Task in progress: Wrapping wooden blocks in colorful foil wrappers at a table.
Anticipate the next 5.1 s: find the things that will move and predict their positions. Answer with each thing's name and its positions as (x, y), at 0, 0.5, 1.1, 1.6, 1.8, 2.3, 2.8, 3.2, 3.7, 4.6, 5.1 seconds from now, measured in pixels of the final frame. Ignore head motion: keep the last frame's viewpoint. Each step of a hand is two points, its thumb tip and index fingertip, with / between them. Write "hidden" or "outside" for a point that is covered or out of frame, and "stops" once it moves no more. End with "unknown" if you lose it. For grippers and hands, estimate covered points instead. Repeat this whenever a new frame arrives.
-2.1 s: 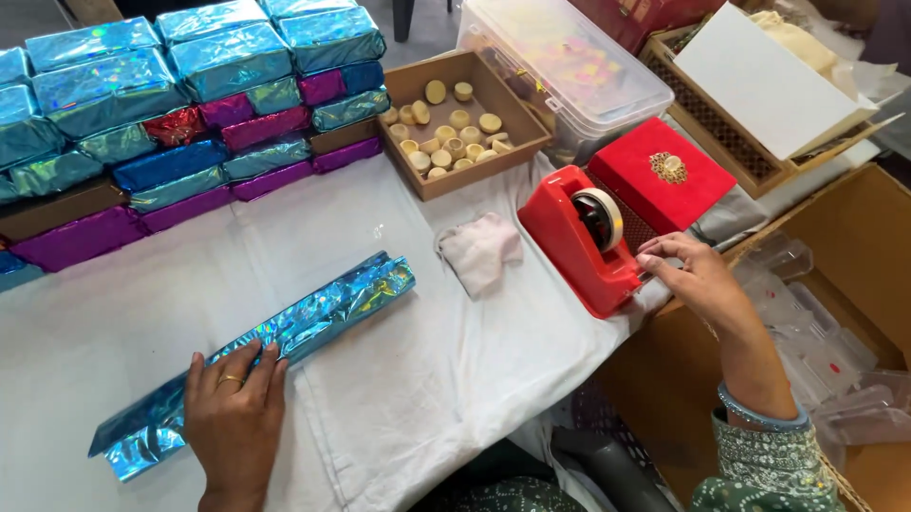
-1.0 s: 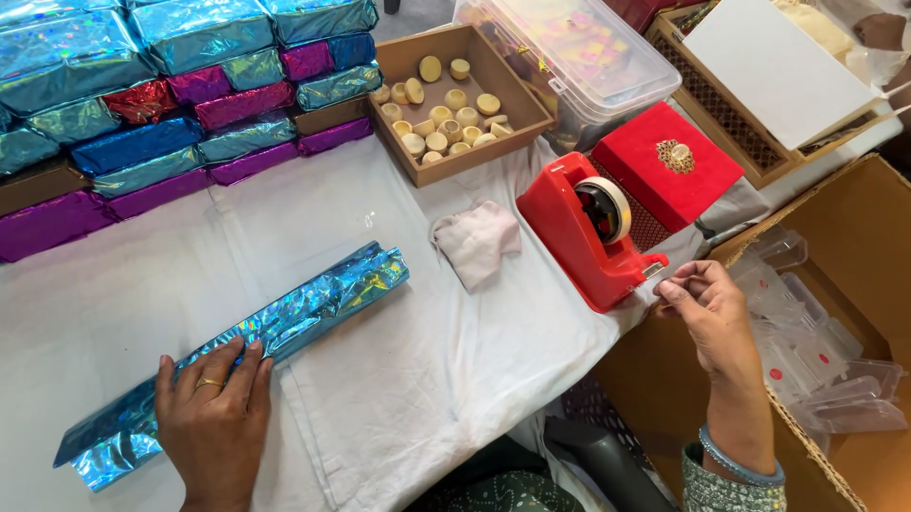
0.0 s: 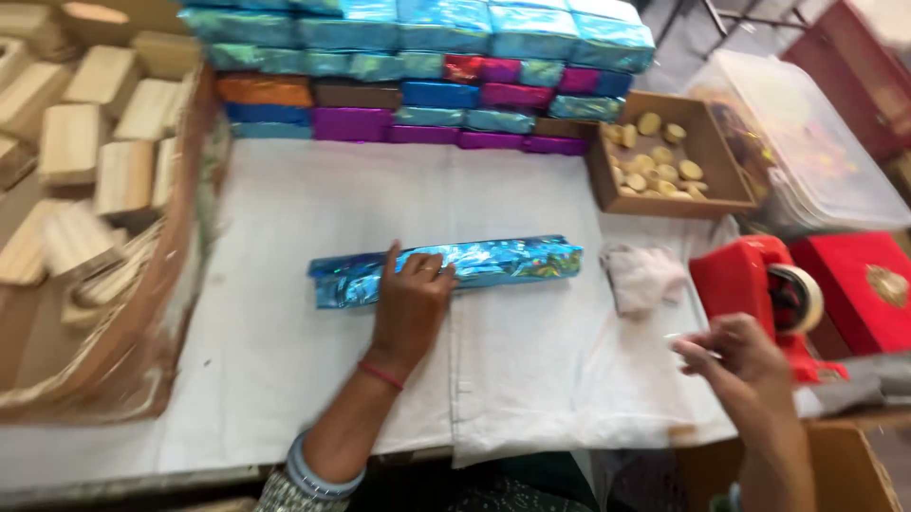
blue foil-wrapped block: (448, 269) (452, 270) (459, 265) (459, 267) (459, 266) (460, 267) (460, 267) (462, 268) (461, 268) (464, 271) (470, 270)
left hand: (451, 283)/(451, 267) (457, 286)/(455, 270) (455, 281)/(459, 272) (454, 281)/(459, 272) (456, 280)/(459, 272) (455, 280)/(460, 273) (457, 280)/(461, 271) (457, 281)/(459, 271) (457, 282)/(461, 271) (390, 246)/(389, 265) (400, 280)/(386, 285)
right hand: (687, 346)/(704, 335) (488, 263)/(498, 255) (486, 260)/(491, 249) (486, 265)/(488, 250) (482, 265)/(485, 251) (482, 266)/(487, 256) (475, 264)/(488, 246) (474, 266)/(496, 256) (528, 240)/(548, 247) (471, 269)/(444, 246) (482, 274)/(439, 267)

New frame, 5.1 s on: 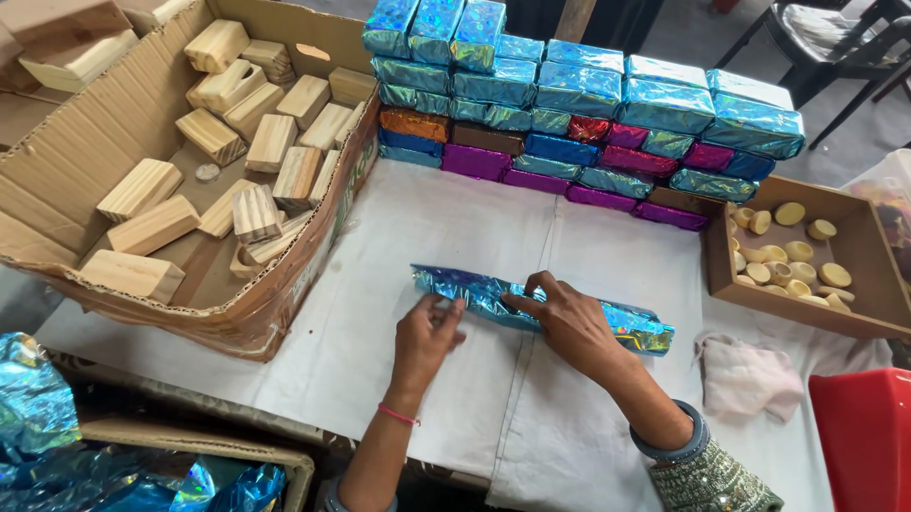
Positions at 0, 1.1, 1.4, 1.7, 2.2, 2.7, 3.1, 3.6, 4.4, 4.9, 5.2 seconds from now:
blue foil-wrapped block: (532, 307) (527, 306) (530, 302) (528, 303) (523, 302) (521, 303) (519, 302) (517, 299) (509, 299) (500, 298) (498, 299)
left hand: (464, 303)/(452, 306) (599, 336)/(606, 297) (595, 347)/(602, 304) (596, 349)/(600, 306) (590, 347)/(594, 307) (589, 347)/(598, 304) (589, 350)/(598, 303) (595, 349)/(595, 280) (591, 306)/(566, 243) (570, 298)/(555, 232) (553, 298)/(555, 231)
right hand: (544, 313)/(503, 298) (619, 323)/(614, 304) (630, 313)/(631, 296) (609, 312)/(619, 277) (615, 333)/(618, 316) (605, 320)/(610, 311) (608, 325)/(621, 318) (611, 306)/(617, 289) (592, 297)/(599, 282) (601, 300)/(585, 291) (621, 300)/(616, 291)

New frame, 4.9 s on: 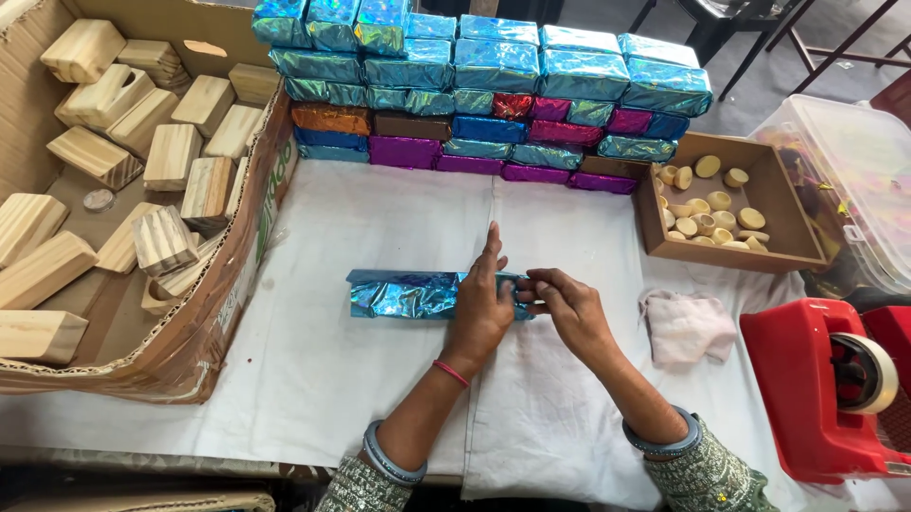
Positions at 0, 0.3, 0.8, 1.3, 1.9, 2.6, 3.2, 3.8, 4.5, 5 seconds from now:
left hand: (515, 284)/(490, 220) (499, 285)/(489, 218) (498, 283)/(488, 222) (497, 285)/(487, 223) (498, 280)/(490, 219) (498, 279)/(483, 221) (499, 333)/(498, 303) (492, 332)/(492, 300) stops
right hand: (545, 280)/(529, 272) (566, 275)/(559, 267) (542, 285)/(537, 267) (537, 287)/(521, 269) (527, 267)/(529, 269) (529, 306)/(508, 289) (524, 306)/(502, 289) (498, 287)/(499, 276) (506, 281)/(507, 260) (501, 288)/(491, 273)

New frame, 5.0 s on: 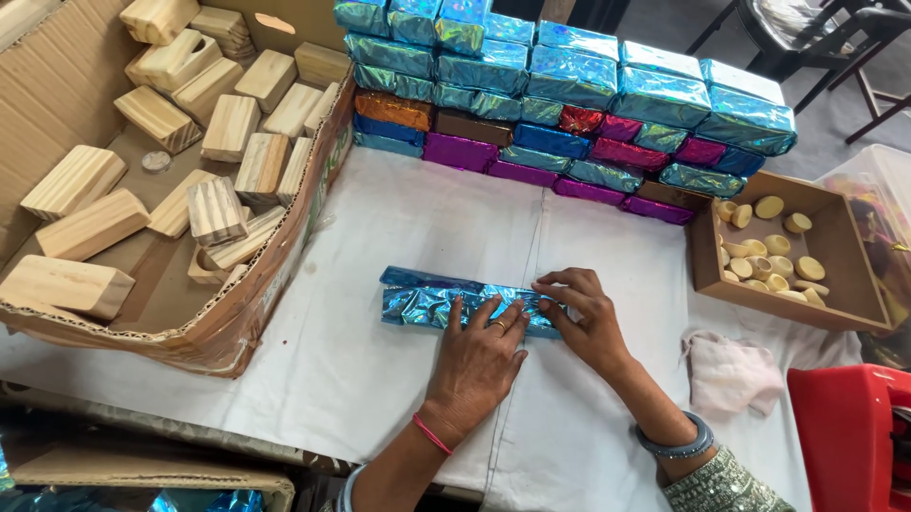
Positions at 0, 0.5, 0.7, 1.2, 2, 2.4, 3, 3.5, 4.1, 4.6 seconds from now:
left hand: (524, 354)/(523, 314) (519, 347)/(518, 314) (496, 322)/(497, 301) (466, 330)/(458, 312) (441, 335)/(440, 305) (409, 326)/(405, 321) (370, 310)/(365, 308) (386, 305)/(369, 300) (433, 317)/(428, 307) (420, 306)/(403, 307)
right hand: (538, 306)/(530, 290) (528, 303)/(519, 293) (521, 310)/(516, 294) (524, 320)/(481, 296) (523, 317)/(480, 298) (522, 314)/(483, 300) (522, 308)/(485, 300) (522, 309)/(485, 300) (519, 314)/(489, 302) (492, 318)/(488, 302)

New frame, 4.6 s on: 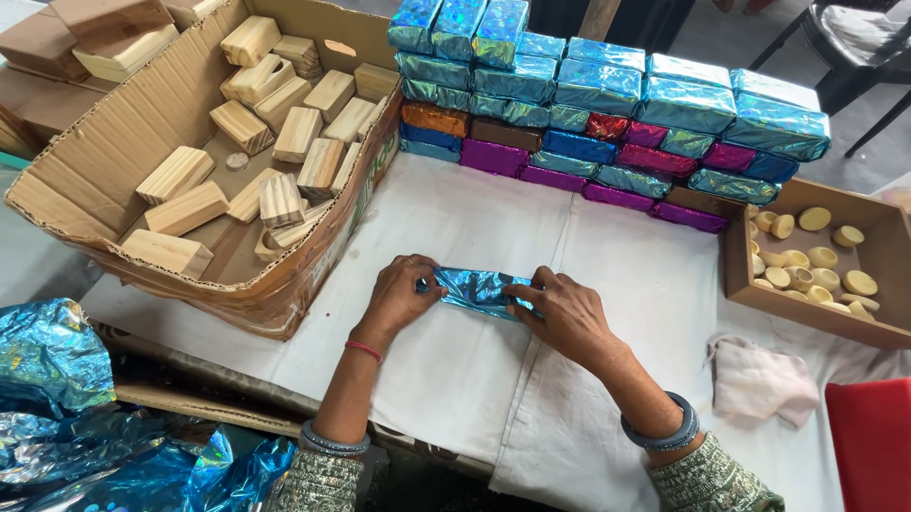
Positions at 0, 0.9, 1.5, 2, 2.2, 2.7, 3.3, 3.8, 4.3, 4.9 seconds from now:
blue foil-wrapped block: (490, 292) (485, 291) (487, 295) (493, 289) (500, 289) (494, 288) (518, 296) (544, 311) (539, 296) (537, 298)
left hand: (446, 293)/(431, 294) (442, 284)/(425, 280) (435, 290)/(428, 279) (464, 258)/(459, 243) (477, 252)/(483, 233) (451, 255)/(466, 224) (505, 256)/(527, 218) (544, 266)/(565, 223) (552, 347)/(557, 328) (536, 348)/(546, 297)
right hand: (511, 307)/(509, 292) (511, 306)/(508, 290) (512, 305)/(508, 292) (510, 308)/(506, 292) (509, 310)/(512, 280) (516, 311)/(499, 294) (508, 311)/(527, 249) (549, 299)/(555, 245) (547, 291)/(543, 277) (556, 290)/(545, 279)

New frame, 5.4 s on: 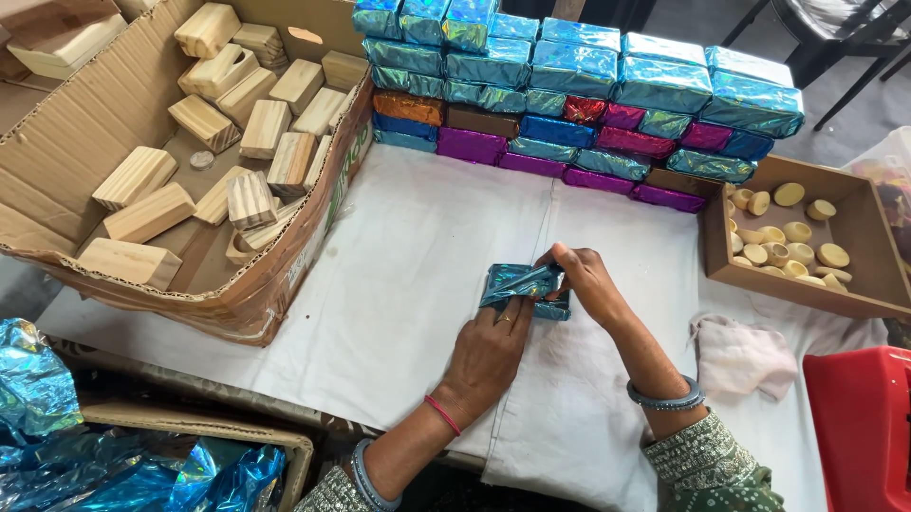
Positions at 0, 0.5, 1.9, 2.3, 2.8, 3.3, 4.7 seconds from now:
blue foil-wrapped block: (525, 289) (525, 288) (530, 289) (531, 291) (535, 290) (535, 289) (544, 296)
left hand: (511, 334)/(527, 293) (508, 343)/(523, 300) (510, 333)/(515, 303) (477, 295)/(486, 273) (495, 292)/(507, 277) (491, 286)/(497, 283) (539, 279)/(550, 250)
right hand: (560, 246)/(538, 271) (534, 254)/(545, 282) (557, 292)/(562, 282) (558, 292)/(562, 285) (559, 293)/(562, 286) (559, 292)/(560, 285) (557, 301)/(559, 294)

